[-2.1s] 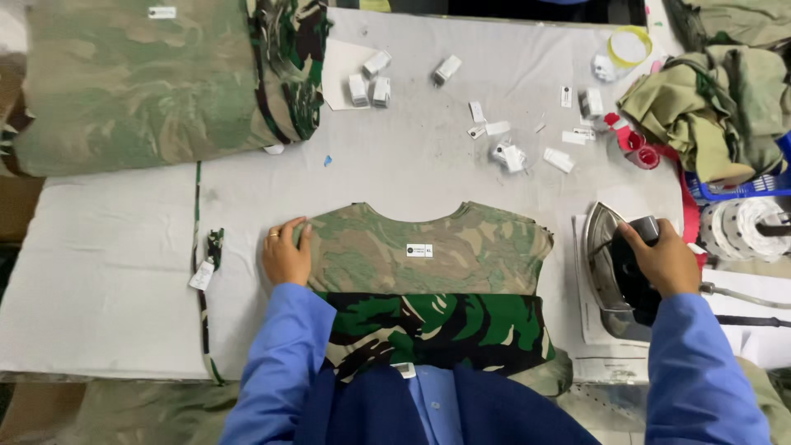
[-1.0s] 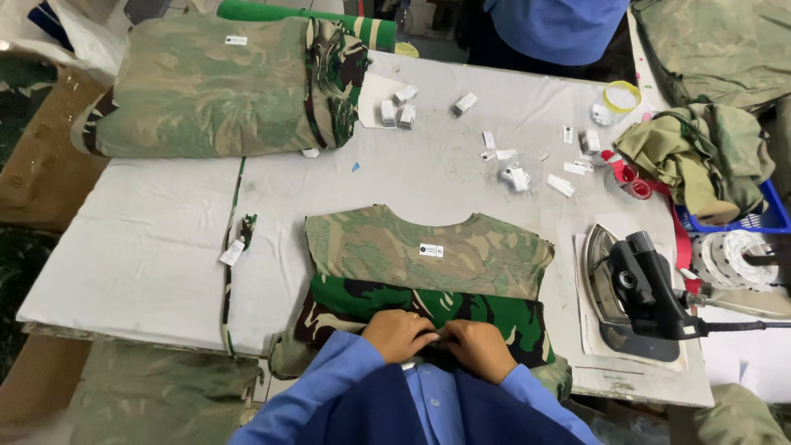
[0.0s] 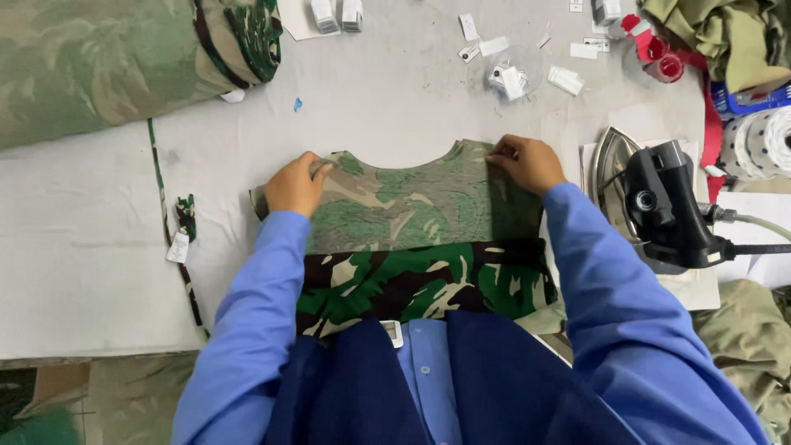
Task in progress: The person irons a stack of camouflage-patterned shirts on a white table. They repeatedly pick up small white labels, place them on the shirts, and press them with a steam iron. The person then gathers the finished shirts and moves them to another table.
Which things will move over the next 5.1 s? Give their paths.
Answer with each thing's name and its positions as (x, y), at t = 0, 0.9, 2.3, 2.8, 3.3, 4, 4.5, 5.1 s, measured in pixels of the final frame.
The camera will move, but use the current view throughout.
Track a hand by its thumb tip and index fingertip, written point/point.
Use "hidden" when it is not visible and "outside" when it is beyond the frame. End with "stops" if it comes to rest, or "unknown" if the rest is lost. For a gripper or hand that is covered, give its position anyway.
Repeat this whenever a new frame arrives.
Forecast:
black and silver steam iron: (655, 200) (655, 200) (655, 200) (655, 200) (655, 200) (655, 200) (450, 190) (629, 194)
small white label: hidden (514, 81) (421, 224) (409, 201) stops
left hand: (329, 170)/(319, 167) (332, 191)/(293, 163) (416, 230)/(411, 227) (396, 206)/(356, 170) (396, 206)/(353, 164) (333, 188)/(298, 166) (295, 177)/(285, 181) (292, 178)/(289, 182)
right hand: (491, 159)/(497, 153) (512, 86)/(514, 80) (417, 237)/(419, 199) (417, 201)/(427, 195) (419, 202)/(450, 185) (641, 138)/(686, 121) (414, 221)/(422, 190) (609, 154)/(628, 157)

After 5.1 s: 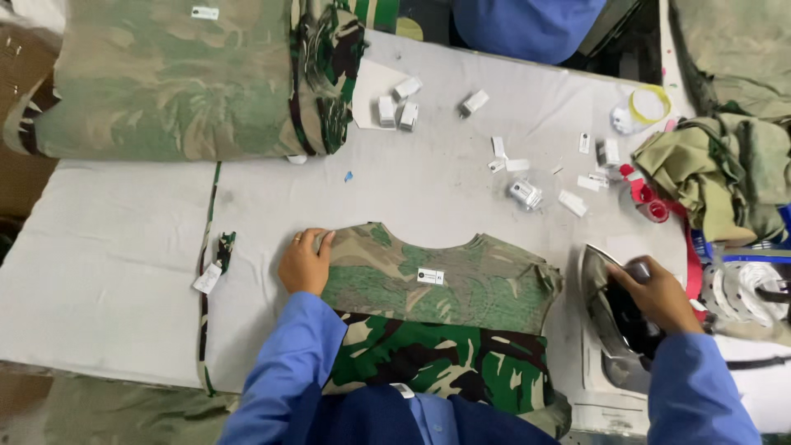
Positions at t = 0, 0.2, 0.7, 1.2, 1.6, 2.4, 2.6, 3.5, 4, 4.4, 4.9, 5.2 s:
black and silver steam iron: (624, 309) (632, 320) (648, 323) stops
camouflage shirt panel: (433, 358) (433, 358) (424, 366) (430, 366) (426, 362) (431, 280) (431, 280) (426, 276) stops
small white label: hidden hidden hidden hidden hidden hidden hidden (520, 187) (436, 261) (425, 271) stops
left hand: (331, 234)/(325, 236) (330, 233)/(324, 235) (423, 376)/(419, 360) (425, 383)/(426, 372) (409, 363)/(409, 354) (364, 245)/(353, 237) (358, 234)/(347, 230) (391, 272)/(383, 236) (381, 254)/(359, 222) (413, 271)/(373, 229) stops
right hand: (610, 270)/(626, 276) (624, 283)/(643, 283) (429, 391)/(444, 381) (441, 381)/(449, 382) (454, 369)/(451, 364) (502, 259)/(511, 256) (508, 253)/(512, 251) (523, 195)/(522, 191) (443, 267)/(443, 260) (433, 274)/(457, 265) stops

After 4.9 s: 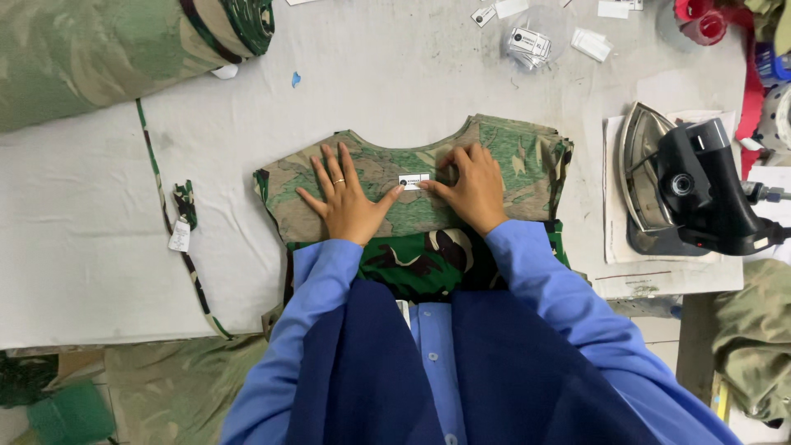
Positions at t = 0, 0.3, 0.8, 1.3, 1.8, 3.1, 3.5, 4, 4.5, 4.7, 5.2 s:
black and silver steam iron: (688, 184) (688, 184) (688, 184) (688, 184) (688, 184) (520, 169) (448, 183) (668, 190) (684, 190) stops
camouflage shirt panel: (418, 262) (418, 262) (418, 262) (418, 262) (418, 262) (418, 262) (418, 262) (418, 262) (426, 285) (429, 274) (421, 197)
left hand: (400, 189)/(342, 146) (401, 191)/(343, 146) (400, 190)/(343, 146) (399, 191)/(346, 146) (399, 188)/(346, 147) (286, 163)/(279, 164) (286, 165)/(279, 169) (285, 166)/(282, 167) (420, 281)/(419, 270) (398, 276)/(400, 267) (312, 164)/(306, 162)
right hand: (422, 186)/(448, 169) (425, 186)/(448, 170) (423, 187)/(447, 169) (421, 187)/(448, 171) (421, 187)/(448, 171) (495, 174)/(508, 131) (417, 200)/(413, 156) (664, 146)/(712, 129) (434, 267)/(440, 267) (469, 265)/(462, 246) (519, 148)/(526, 138)

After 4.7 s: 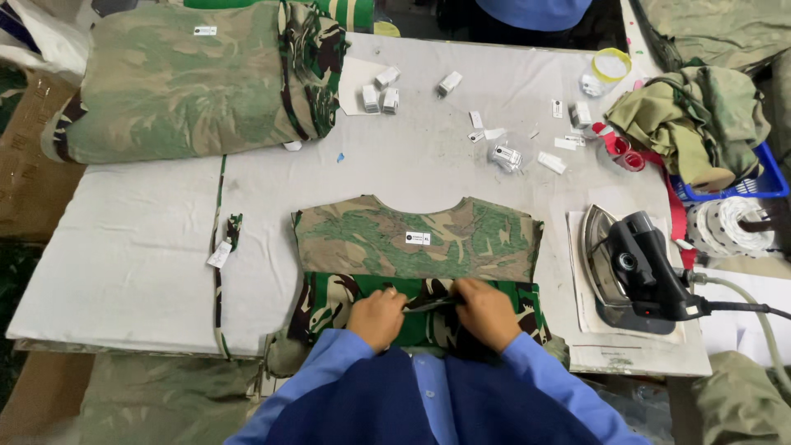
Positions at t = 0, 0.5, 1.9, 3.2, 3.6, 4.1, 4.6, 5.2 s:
black and silver steam iron: (632, 263) (632, 263) (632, 263) (632, 263) (632, 263) (632, 263) (632, 263) (599, 244)
camouflage shirt panel: (426, 303) (426, 238) (419, 239) stops
small white label: hidden hidden (506, 156) (507, 151) (423, 236) stops
left hand: (398, 312)/(401, 306) (346, 206)/(340, 207) (394, 240)/(378, 210) (383, 232)/(364, 202) (398, 238)/(363, 210) (410, 234)/(370, 200) (409, 236)/(374, 202) (331, 213)/(322, 208)
right hand: (461, 309)/(456, 291) (502, 216)/(508, 211) (508, 164)/(508, 147) (505, 148)/(509, 142) (432, 239)/(453, 230) (429, 239)/(451, 228) (427, 237)/(452, 228) (587, 218)/(610, 210)

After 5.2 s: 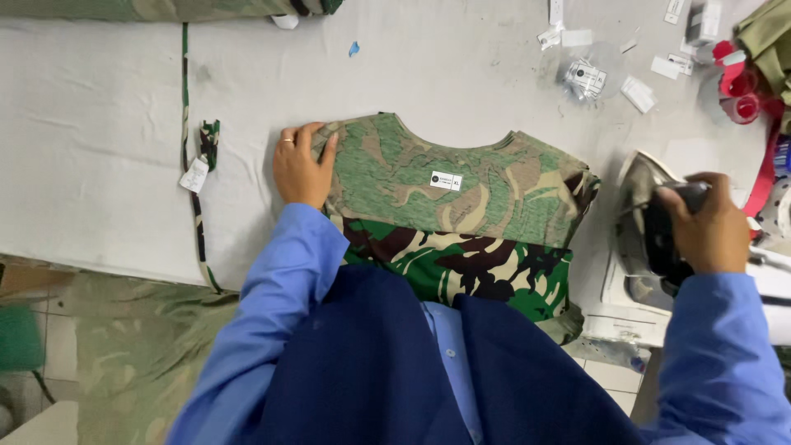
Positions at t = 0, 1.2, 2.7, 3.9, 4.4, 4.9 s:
black and silver steam iron: (661, 222) (696, 250) stops
camouflage shirt panel: (451, 266) (451, 266) (449, 186) stops
left hand: (333, 137)/(321, 127) (402, 197)/(394, 180) (361, 130)/(344, 126) (409, 171)/(389, 127) (429, 182)/(379, 129) (430, 185)/(381, 128)
right hand: (662, 191)/(695, 185) (469, 271)/(484, 246) (540, 150)/(545, 150) (460, 185)/(457, 169) (455, 187)/(485, 178) (457, 187)/(486, 177)

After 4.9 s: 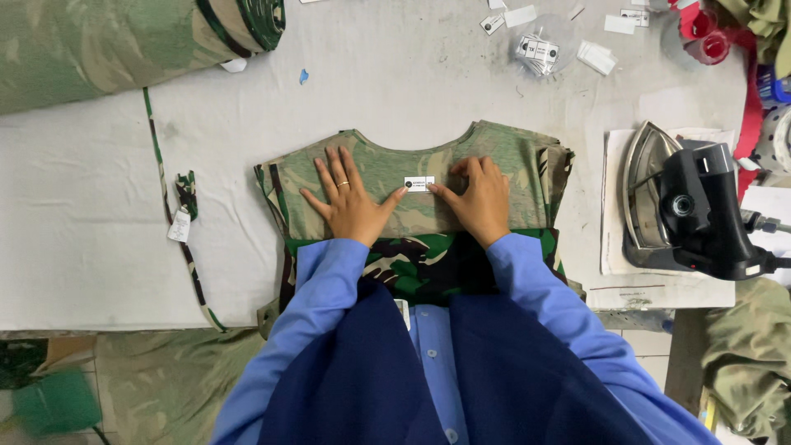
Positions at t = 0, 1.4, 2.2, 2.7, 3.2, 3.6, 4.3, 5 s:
black and silver steam iron: (687, 205) (395, 188) (595, 192) (695, 226) stops
camouflage shirt panel: (420, 263) (420, 263) (420, 263) (420, 263) (424, 268) (425, 258) (415, 192) (417, 195)
left hand: (402, 194)/(344, 150) (306, 169)/(288, 166) (299, 166)/(286, 164) (358, 204)/(350, 185) (412, 274)/(411, 267) (373, 247)/(377, 240) (325, 151)/(307, 151) (322, 175)/(294, 137)
right hand: (430, 191)/(456, 175) (359, 211)/(344, 169) (571, 163)/(598, 144) (538, 217)/(549, 200) (454, 270)/(454, 263) (476, 261)/(472, 245) (519, 149)/(525, 144) (343, 280)/(356, 249)

